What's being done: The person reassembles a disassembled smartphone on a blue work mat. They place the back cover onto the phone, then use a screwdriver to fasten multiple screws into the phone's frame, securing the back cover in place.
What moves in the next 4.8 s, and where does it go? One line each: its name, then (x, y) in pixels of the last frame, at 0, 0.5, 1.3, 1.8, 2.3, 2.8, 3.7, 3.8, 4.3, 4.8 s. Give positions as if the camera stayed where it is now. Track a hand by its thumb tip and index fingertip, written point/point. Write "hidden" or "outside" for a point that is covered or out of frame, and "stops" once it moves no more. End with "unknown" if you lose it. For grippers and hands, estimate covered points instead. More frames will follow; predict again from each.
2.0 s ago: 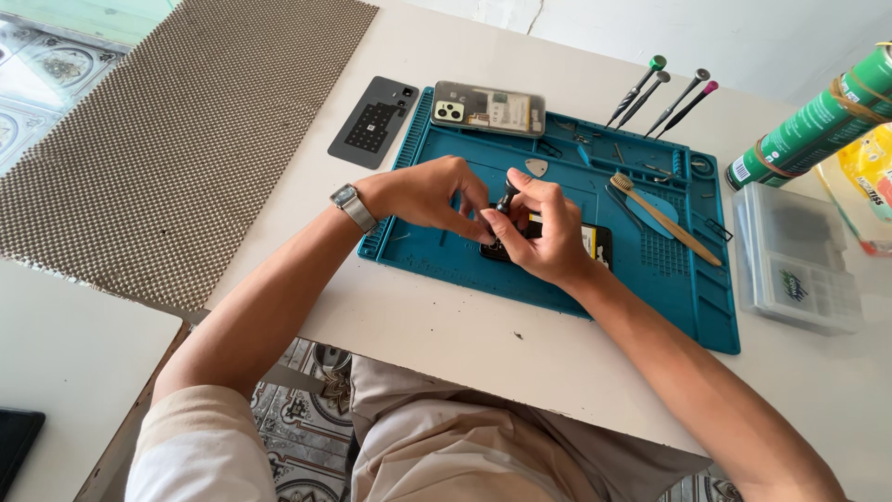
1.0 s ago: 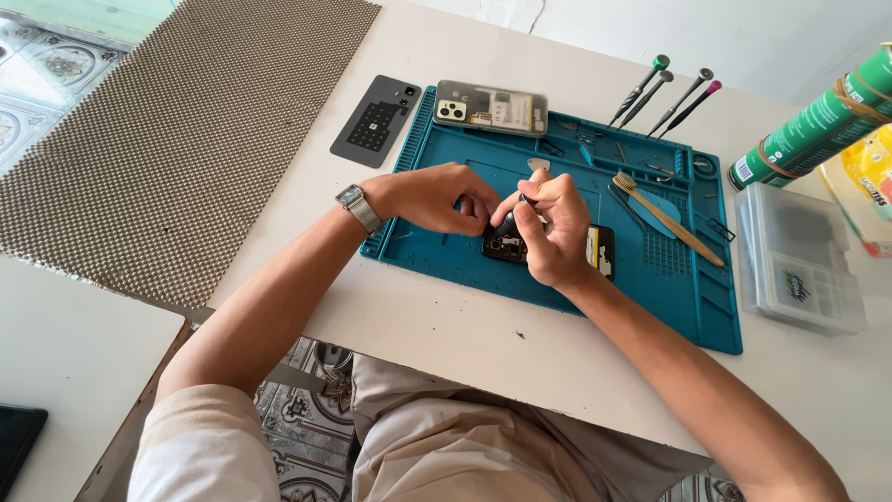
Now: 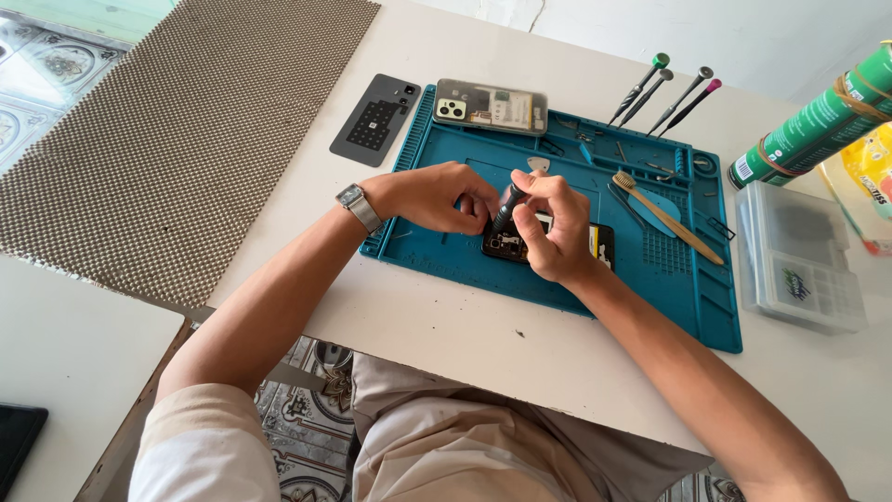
dark grey precision screwdriver: (506, 208) (504, 214) (500, 213) (500, 210) (502, 207) (509, 199) (488, 210) (488, 212) (484, 206) (482, 202)
left hand: (479, 227)/(489, 229) (478, 228)/(493, 228) (479, 227)/(485, 229) (477, 225)/(488, 227) (472, 221)/(492, 224) (419, 127)/(437, 137) (417, 166)/(437, 178) stops
right hand: (517, 207)/(516, 187) (514, 214)/(512, 191) (508, 213)/(500, 182) (511, 208)/(501, 180) (513, 205)/(507, 179) (513, 180)/(538, 163) (474, 218)/(475, 206) (476, 218)/(474, 205) (477, 214)/(477, 200) (475, 212)/(479, 195)

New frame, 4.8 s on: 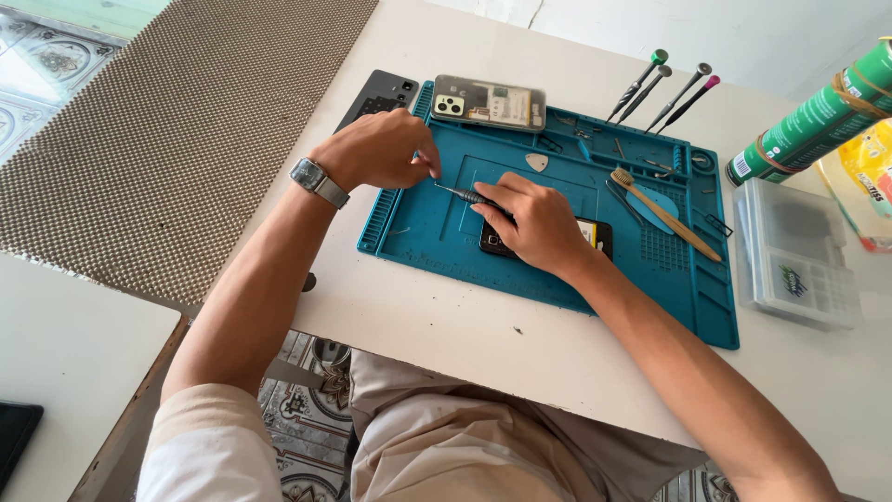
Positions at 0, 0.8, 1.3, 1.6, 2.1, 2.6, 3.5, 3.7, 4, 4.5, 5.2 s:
dark grey precision screwdriver: (481, 199) (486, 172) (487, 170) (488, 172) (488, 171) (520, 164) (558, 205) (559, 204) (558, 205) (546, 223) (547, 228)
left hand: (414, 165)/(433, 175) (447, 163)/(443, 157) (446, 160)/(446, 157) (444, 161)/(445, 158) (451, 176)/(458, 155) (491, 188)/(489, 172) (486, 270)/(521, 200) (489, 269)/(527, 200) (494, 267)/(525, 203) (496, 267)/(526, 203) (465, 141)/(469, 149)
right hand: (474, 209)/(478, 192) (495, 182)/(496, 169) (495, 182)/(498, 168) (495, 183)/(498, 169) (495, 180)/(498, 167) (515, 163)/(536, 136) (549, 221)/(583, 170) (546, 219)/(581, 171) (546, 221)/(578, 172) (557, 231)/(560, 204) (567, 238)/(558, 221)

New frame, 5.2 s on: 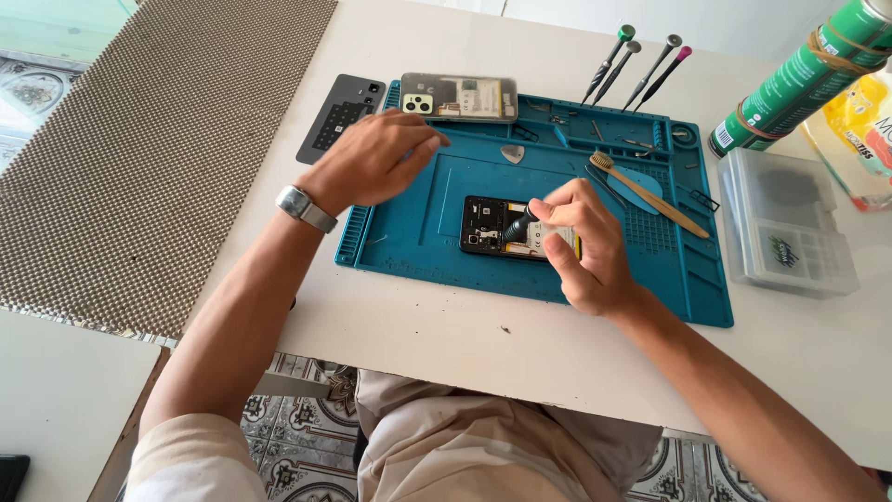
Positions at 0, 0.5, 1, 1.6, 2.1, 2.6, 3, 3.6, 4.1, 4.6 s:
dark grey precision screwdriver: (520, 224) (519, 220) (525, 220) (532, 213) (537, 209) (556, 191) stops
left hand: (431, 141)/(438, 147) (394, 143)/(412, 135) (388, 163)/(408, 156) (403, 172)/(416, 172) (430, 183)/(427, 180) (487, 182)/(482, 180) (500, 196)/(495, 196) (498, 186)/(501, 192) (509, 204)/(507, 197) (503, 204)/(500, 198)
right hand: (541, 233)/(530, 217) (547, 240)/(535, 216) (533, 232)/(546, 211) (534, 217)/(556, 198) (537, 214)/(560, 188) (561, 197)/(580, 157) (565, 195)/(586, 165) (566, 194)/(587, 166) (566, 195)/(587, 172) (565, 198)/(587, 177)

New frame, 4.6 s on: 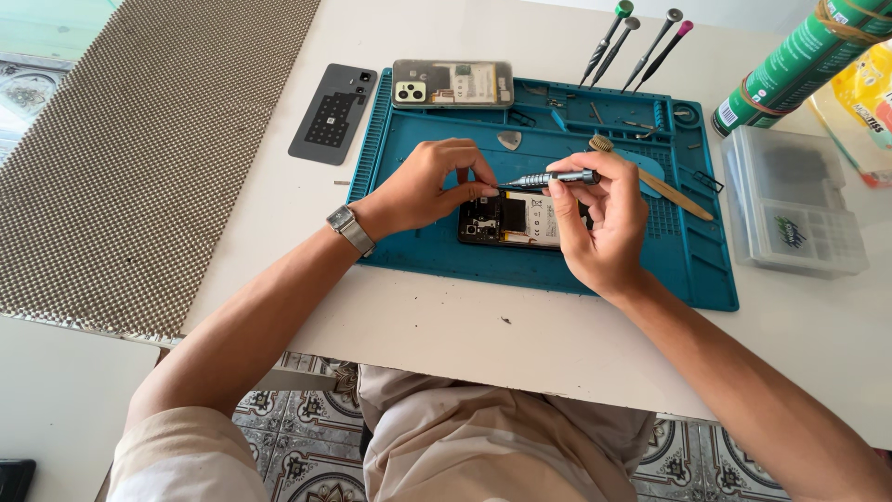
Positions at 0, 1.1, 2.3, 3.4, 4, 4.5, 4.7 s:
dark grey precision screwdriver: (549, 179) (547, 179) (522, 182) (510, 184) (516, 182) (513, 188) (509, 189)
left hand: (491, 195)/(488, 188) (493, 196)/(487, 190) (474, 188)/(471, 182) (475, 182)/(467, 180) (471, 178)/(464, 180) (409, 120)/(401, 120) (408, 123)/(400, 123)
right hand: (554, 185)/(575, 163) (552, 185)/(571, 162) (530, 187)/(551, 159) (529, 204)/(533, 186) (538, 187)/(550, 175) (531, 193)/(541, 181) (526, 201)/(538, 187)

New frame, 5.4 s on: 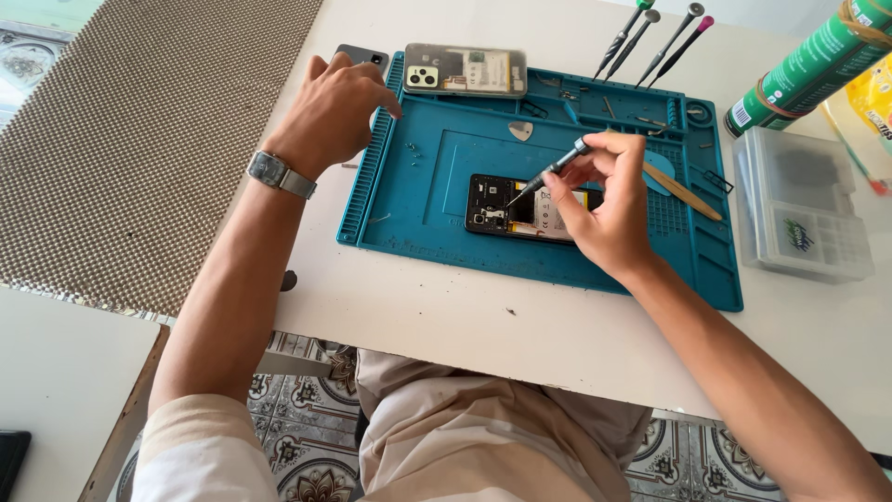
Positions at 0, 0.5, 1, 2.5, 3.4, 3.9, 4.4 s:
left hand: (361, 127)/(393, 118) (392, 123)/(418, 117) (418, 132)/(420, 125) (503, 182)/(496, 175) (499, 189)/(502, 184) (496, 189)/(499, 181) (459, 151)/(458, 138)

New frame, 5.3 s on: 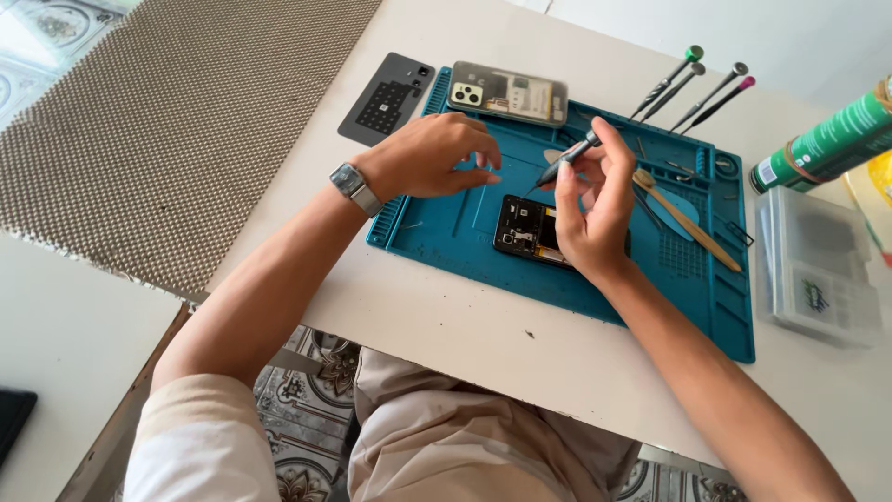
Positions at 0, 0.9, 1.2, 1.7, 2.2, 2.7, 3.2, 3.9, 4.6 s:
dark grey precision screwdriver: (562, 163) (532, 168) (528, 172) (529, 180) (532, 179) (546, 180) (507, 181) (497, 185) (499, 184)
left hand: (494, 180)/(491, 169) (490, 176)/(489, 171) (488, 174)/(489, 169) (478, 152)/(483, 154) (434, 125)/(449, 130) (437, 156)/(451, 157) stops
right hand: (564, 166)/(594, 126) (532, 177)/(551, 132) (528, 184)/(543, 141) (531, 184)/(539, 148) (533, 195)/(549, 159) (548, 177)/(576, 155) (517, 192)/(533, 180) (507, 200)/(516, 189) (508, 201)/(516, 191)

